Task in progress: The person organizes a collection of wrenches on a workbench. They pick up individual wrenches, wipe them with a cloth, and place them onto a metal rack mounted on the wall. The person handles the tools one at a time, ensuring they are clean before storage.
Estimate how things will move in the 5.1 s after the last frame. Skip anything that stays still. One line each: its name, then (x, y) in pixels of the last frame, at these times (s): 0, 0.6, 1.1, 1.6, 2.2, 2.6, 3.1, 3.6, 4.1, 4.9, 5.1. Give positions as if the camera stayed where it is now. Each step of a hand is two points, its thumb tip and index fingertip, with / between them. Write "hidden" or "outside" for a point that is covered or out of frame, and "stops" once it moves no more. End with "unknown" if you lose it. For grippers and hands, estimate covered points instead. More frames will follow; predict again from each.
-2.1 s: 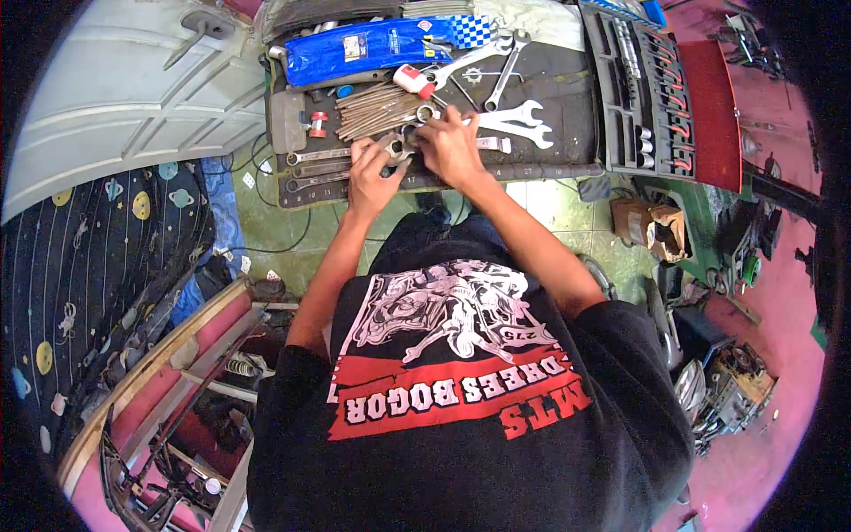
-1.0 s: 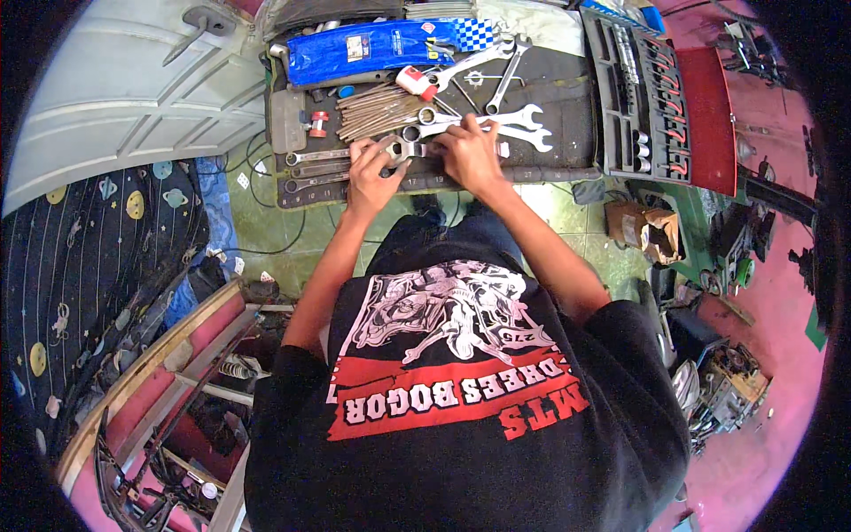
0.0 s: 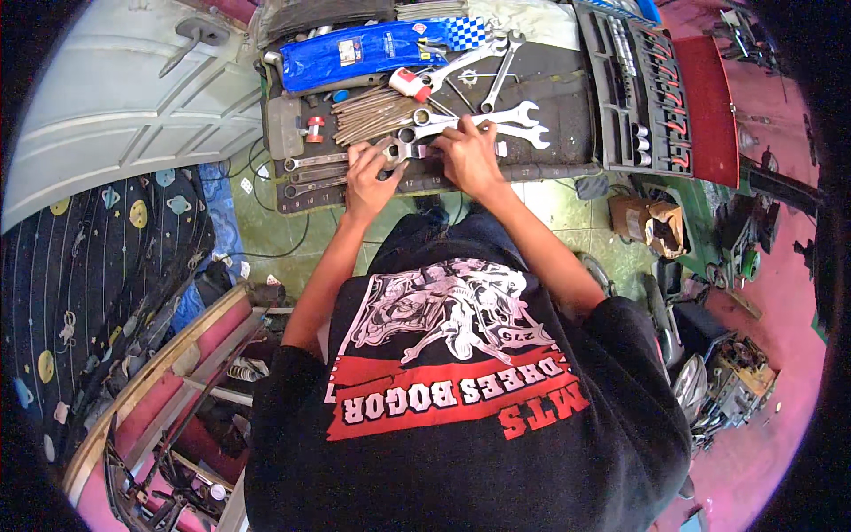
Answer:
small dark olive rag: (435, 152) (472, 148) (488, 145) (500, 147) (479, 146) (418, 151) (472, 151) (448, 152) (454, 151) (478, 151) (490, 151)
right hand: (449, 159)/(438, 147) (483, 153)/(470, 144) (497, 151)/(487, 141) (504, 155)/(499, 145) (487, 154)/(477, 142) (435, 165)/(422, 155) (489, 160)/(475, 146) (462, 159)/(448, 148) (471, 158)/(457, 148) (487, 155)/(480, 147) (492, 160)/(484, 139)

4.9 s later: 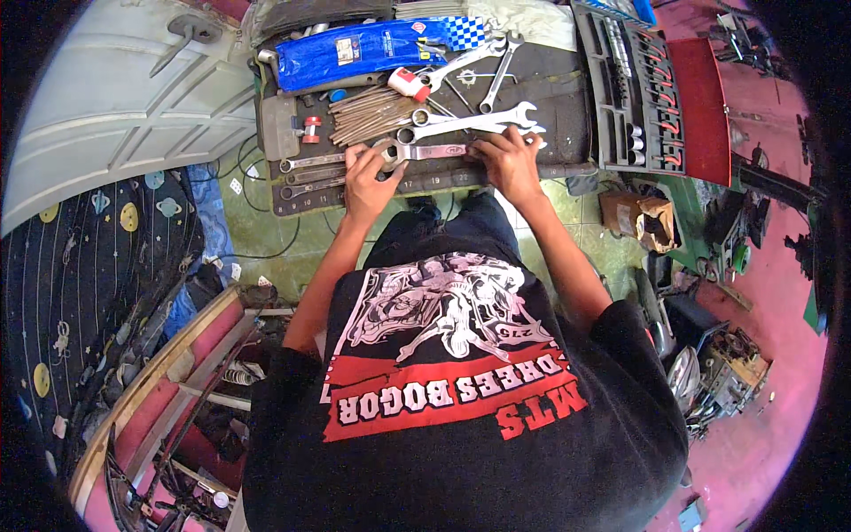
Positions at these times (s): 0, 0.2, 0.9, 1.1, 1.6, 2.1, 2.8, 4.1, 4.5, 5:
large offset ring wrench: (444, 150) (447, 151) (440, 145) (441, 142) (455, 110) outside hidden hidden hidden hidden
small dark olive rag: (476, 152) (488, 152) (499, 127) stops
left hand: (402, 165)/(392, 152) (400, 167)/(388, 158) (392, 168)/(383, 153) (390, 166)/(379, 152) (437, 107)/(429, 92) outside unknown
right hand: (484, 154)/(477, 146) (489, 160)/(481, 139) (416, 165)/(408, 156) (424, 156)/(416, 147) (481, 93)/(475, 79) outside unknown

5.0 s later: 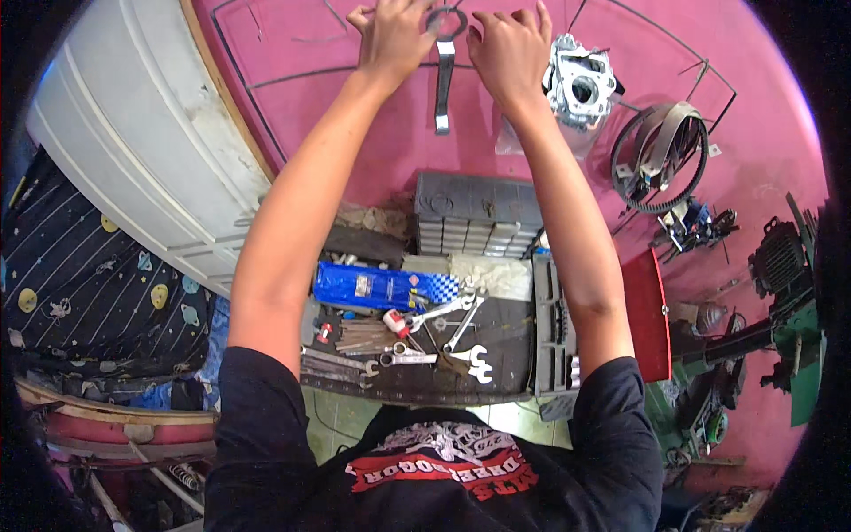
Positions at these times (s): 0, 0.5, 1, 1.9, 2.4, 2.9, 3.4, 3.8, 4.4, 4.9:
small dark olive rag: (453, 364) (453, 364) (453, 364) (446, 364) (453, 362) (463, 363) (487, 351) (492, 339) (456, 355) (442, 360)
large silver combination wrench: (432, 359) (432, 359) (433, 360) (434, 360) (437, 361) (447, 362) (473, 352) stops
left hand: (437, 21)/(432, 3) (454, 205)/(455, 194) (437, 346)/(439, 340) (424, 366)/(433, 357) (430, 367)/(438, 362) (436, 367)/(447, 361) (463, 358)/(470, 352) (437, 363)/(436, 354) (429, 374)/(428, 370) (432, 376)/(431, 373)
right hand: (472, 27)/(477, 15) (465, 209)/(464, 196) (456, 353)/(451, 341) (461, 372)/(455, 357) (465, 366)/(461, 349) (475, 372)/(469, 358) (501, 355)/(493, 346) (498, 354)/(492, 343) (466, 367)/(456, 359) (452, 371)/(446, 363)

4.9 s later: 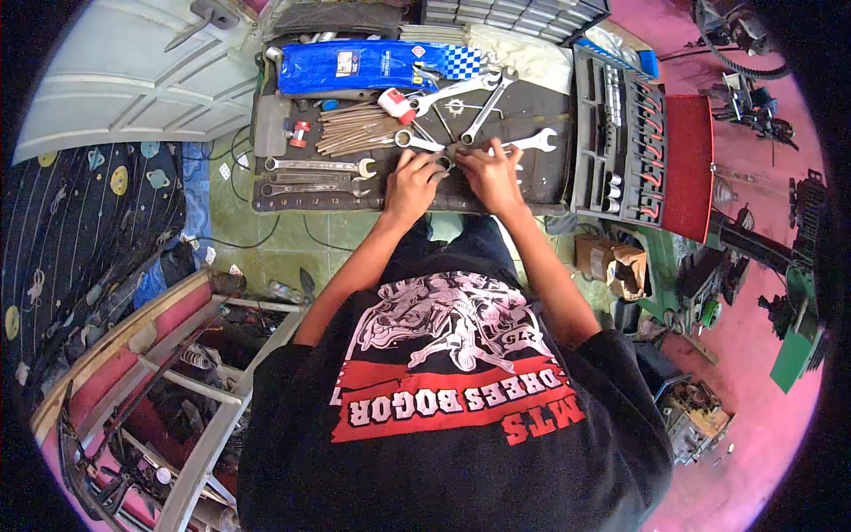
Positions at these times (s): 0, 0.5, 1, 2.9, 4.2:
small dark olive rag: (456, 153) (445, 160) (439, 162) (461, 154) (452, 157)
right hand: (468, 167)/(459, 157) (462, 175)/(452, 167) (462, 174)/(445, 168) (482, 167)/(470, 161) (467, 170)/(453, 163)

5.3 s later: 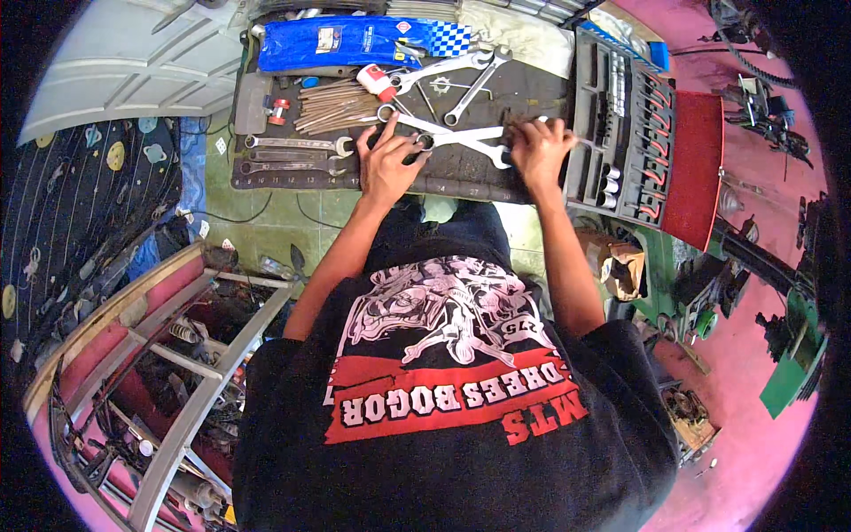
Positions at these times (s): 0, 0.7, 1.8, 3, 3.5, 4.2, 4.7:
small dark olive rag: (512, 134) (485, 137) (538, 128) (531, 128) (545, 142) (539, 139) (431, 131)
large silver combination wrench: (484, 133) (483, 136) (487, 134) (490, 135) (501, 143) (495, 129) (494, 130)
left hand: (425, 153)/(421, 148) (425, 153)/(421, 148) (423, 154)/(416, 150) (438, 145)/(439, 137) (442, 149)/(440, 147) (424, 139)/(422, 131) (421, 139)/(423, 128)
right hand: (516, 137)/(519, 129) (496, 140)/(492, 128) (549, 139)/(546, 123) (544, 137)/(538, 115) (549, 154)/(548, 138) (551, 148)/(551, 132) (440, 136)/(434, 125)

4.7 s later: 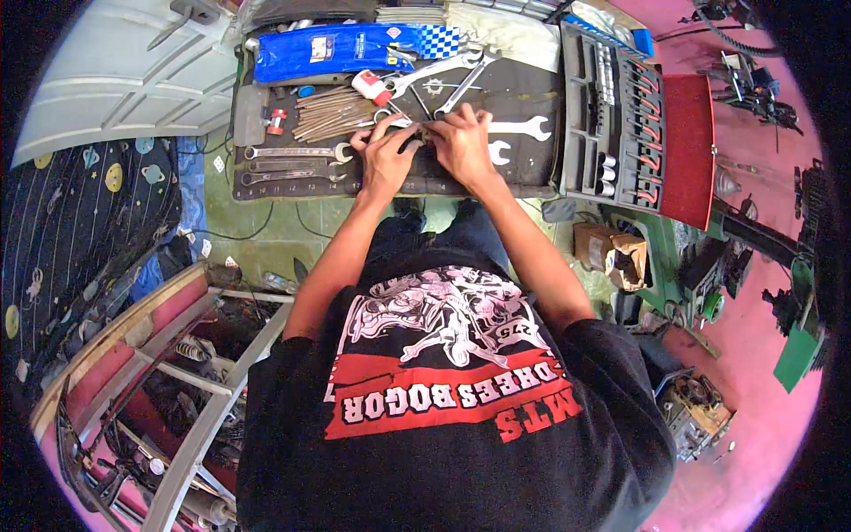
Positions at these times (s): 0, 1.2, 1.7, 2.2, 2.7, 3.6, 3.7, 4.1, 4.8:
small dark olive rag: (427, 133) (434, 129) (466, 128) (469, 133) (463, 130) (458, 131) (458, 130) (449, 129) (478, 133)
left hand: (417, 142)/(418, 130) (418, 144)/(420, 138) (423, 144)/(423, 132) (425, 147)/(432, 133) (429, 149)/(432, 134) (414, 158)/(415, 154) (410, 155)/(409, 150) (431, 147)/(433, 133) (429, 148)/(435, 140)
right hand: (436, 136)/(429, 126) (443, 132)/(443, 123) (468, 132)/(470, 121) (473, 143)/(477, 124) (468, 134)/(463, 123) (464, 136)/(463, 123) (465, 136)/(462, 125) (457, 138)/(455, 126) (480, 138)/(478, 125)

